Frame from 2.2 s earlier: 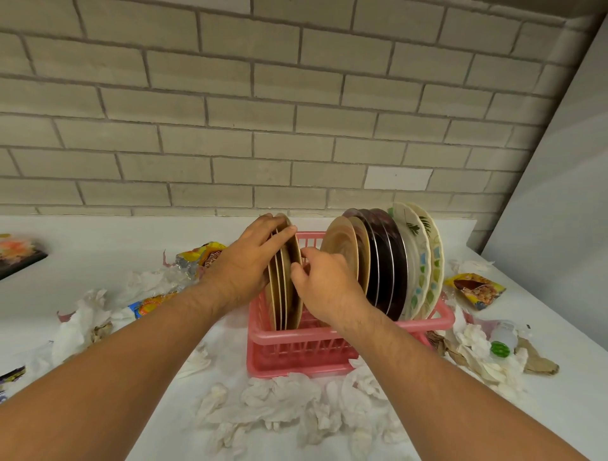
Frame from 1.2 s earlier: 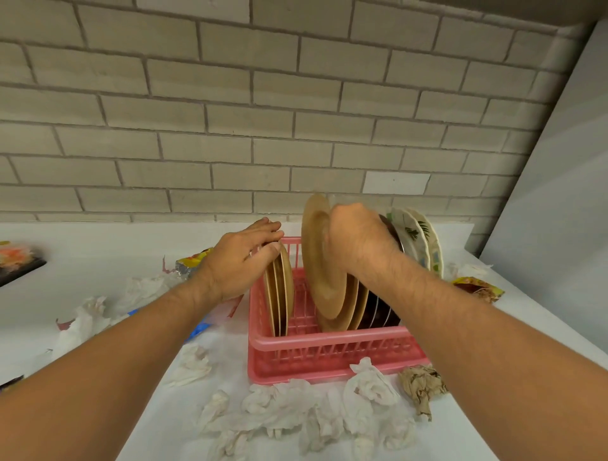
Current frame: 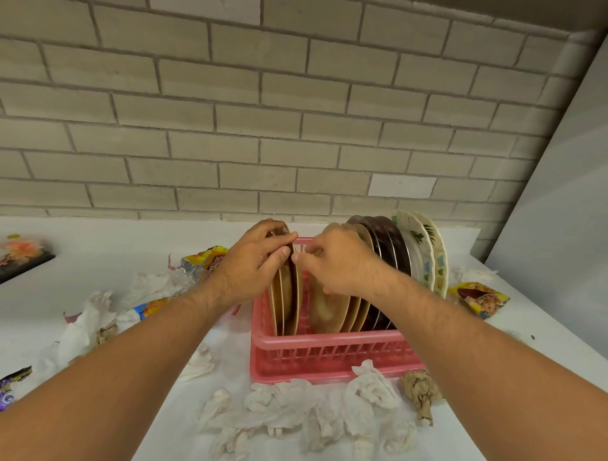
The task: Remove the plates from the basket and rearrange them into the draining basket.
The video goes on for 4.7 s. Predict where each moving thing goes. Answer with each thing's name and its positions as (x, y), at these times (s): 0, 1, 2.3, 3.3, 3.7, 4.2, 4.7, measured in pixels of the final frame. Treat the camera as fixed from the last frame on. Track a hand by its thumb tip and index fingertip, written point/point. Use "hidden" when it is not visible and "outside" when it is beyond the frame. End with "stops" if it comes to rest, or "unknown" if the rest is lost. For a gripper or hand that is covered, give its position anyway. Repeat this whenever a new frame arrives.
tan plate: (295, 290) (316, 254) (307, 238) stops
tan plate: (286, 295) (286, 295) (287, 282) (302, 279) (304, 281) (299, 318) (299, 318)
tan plate: (276, 299) (276, 299) (274, 287) (267, 285) (275, 284) (276, 297) (279, 280)
left hand: (285, 246)/(296, 230) (284, 245)/(285, 224) (271, 243)/(281, 223) (256, 245)/(262, 223) (257, 240)/(273, 223) (278, 238)/(285, 224) (294, 223)/(298, 206)
right hand: (292, 250)/(302, 259) (331, 229)/(334, 232) (288, 262)/(291, 268) (312, 257)/(313, 253) (305, 242)/(315, 243) (284, 267)/(282, 267) (290, 248)/(296, 236)

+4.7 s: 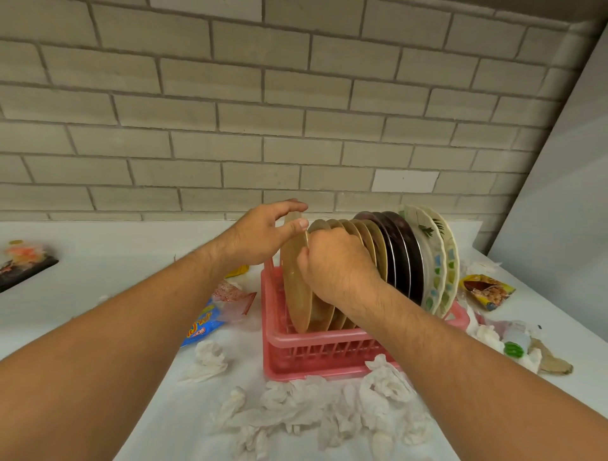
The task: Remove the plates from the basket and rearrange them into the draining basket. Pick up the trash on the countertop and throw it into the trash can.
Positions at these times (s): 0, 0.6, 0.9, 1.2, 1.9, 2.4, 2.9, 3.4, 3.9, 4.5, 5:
tan plate: (295, 278) (295, 286) (296, 288) (297, 289) (299, 289) (310, 287) hidden hidden hidden hidden hidden
left hand: (306, 220)/(308, 203) (302, 236)/(307, 218) (308, 235)/(316, 219) (314, 238)/(322, 220) (314, 238)/(321, 217) (322, 234)/(323, 214) (440, 289)/(430, 267) (480, 321)/(462, 294) (520, 351)/(497, 318) (561, 290)/(544, 272) (487, 264)/(477, 260)
right hand: (304, 246)/(308, 233) (302, 259)/(303, 263) (308, 262)/(308, 272) (311, 263)/(312, 279) (314, 261)/(320, 278) (357, 268)/(357, 274) (466, 323)/(452, 308) (514, 348)/(496, 333) (562, 371)/(541, 351) (577, 300)/(560, 299) (528, 278)/(520, 276)

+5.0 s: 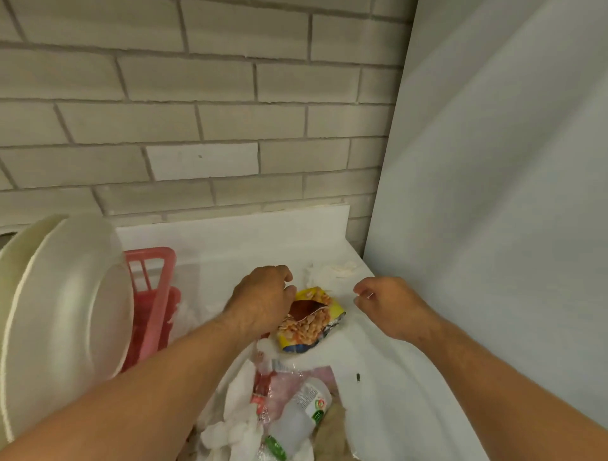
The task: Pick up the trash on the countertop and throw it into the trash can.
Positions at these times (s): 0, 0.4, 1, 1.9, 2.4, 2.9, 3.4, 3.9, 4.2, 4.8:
yellow peanut snack bag: (309, 319) (309, 319) (309, 319) (286, 329) (292, 307) (302, 282) (252, 381) hidden hidden hidden
small white tissue: (331, 274) (331, 274) (375, 267) (295, 307) hidden hidden hidden hidden hidden hidden
long white tissue: (188, 316) (188, 316) (188, 316) (188, 316) (235, 324) (235, 318) (155, 379) hidden hidden hidden
left hand: (293, 282)/(290, 274) (291, 275)/(289, 270) (338, 275)/(325, 255) (245, 267)/(254, 260) (218, 336)/(211, 333) (228, 302)/(231, 296) (184, 325)/(200, 294) outside outside unknown
right hand: (356, 296)/(353, 290) (343, 271)/(333, 255) (377, 270)/(371, 266) (281, 309)/(281, 301) (295, 307)/(301, 313) (312, 282)/(307, 286) (294, 304)/(266, 303) outside unknown

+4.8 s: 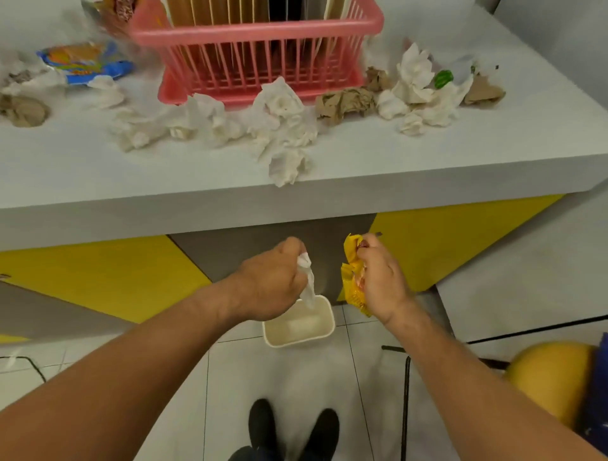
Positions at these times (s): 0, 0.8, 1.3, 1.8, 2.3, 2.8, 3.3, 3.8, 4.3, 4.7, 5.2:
yellow peanut snack bag: (353, 276) (316, 315) (300, 324) stops
long white tissue: (306, 276) (290, 317) (293, 317) stops
brown paper scrap: (483, 90) (483, 90) (483, 90) (483, 90) (483, 90) (483, 90) (475, 90) (513, 83) (514, 54) (471, 85) (488, 58)
small plastic bottle with green cap: (450, 74) (450, 74) (450, 74) (450, 74) (450, 74) (450, 74) (450, 74) (474, 68) outside (432, 32) (399, 69)
pink plastic wrapper: (442, 73) (442, 73) (442, 73) (442, 73) (442, 73) (442, 73) (442, 73) (442, 73) (442, 73) (443, 79) (454, 73)
left hand: (304, 265)/(308, 257) (290, 319)/(290, 312) (287, 317)/(286, 309) (284, 289)/(281, 290) (282, 187)/(281, 192) (409, 46)/(400, 52) (478, 23)/(469, 27) (490, 64)/(478, 49) outside (449, 26)/(448, 24) (445, 19)/(435, 22)
right hand: (360, 249)/(353, 258) (317, 308)/(313, 305) (297, 324)/(303, 304) (303, 286)/(308, 287) (312, 191)/(321, 184) (461, 71)/(459, 70) (488, 79)/(491, 81) (537, 67)/(523, 70) (502, 41)/(523, 62) (459, 75)/(453, 72) (491, 63)/(475, 58)

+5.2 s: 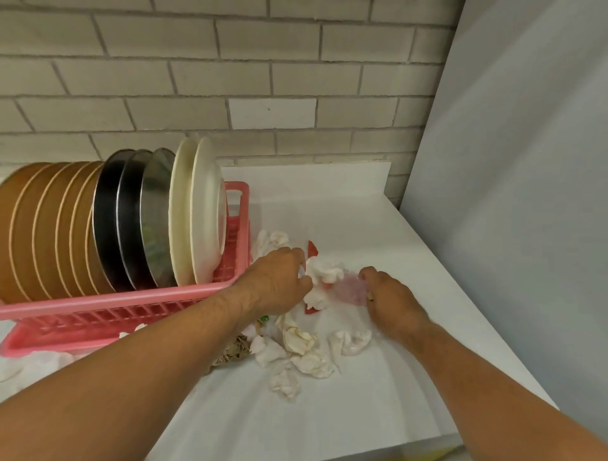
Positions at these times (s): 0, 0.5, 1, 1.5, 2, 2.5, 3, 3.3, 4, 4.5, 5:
brown paper scrap: (374, 284) (383, 263) (425, 253) hidden hidden hidden hidden hidden hidden hidden hidden
small plastic bottle with green cap: (275, 309) hidden hidden hidden hidden hidden hidden hidden outside stops
pink plastic wrapper: (350, 289) (376, 277) (396, 251) (446, 284) (386, 281) outside outside outside outside outside outside
small white tissue wad: (328, 270) (328, 270) (320, 273) (313, 276) (307, 278) outside outside outside outside stops
left hand: (311, 273)/(306, 270) (313, 264)/(311, 247) (337, 249)/(336, 242) (345, 248)/(342, 248) (315, 282)/(317, 272) outside outside outside outside outside outside
right hand: (377, 292)/(363, 281) (363, 287)/(368, 257) (427, 252)/(405, 250) (407, 288)/(398, 270) (385, 281)/(397, 304) outside outside outside outside outside outside

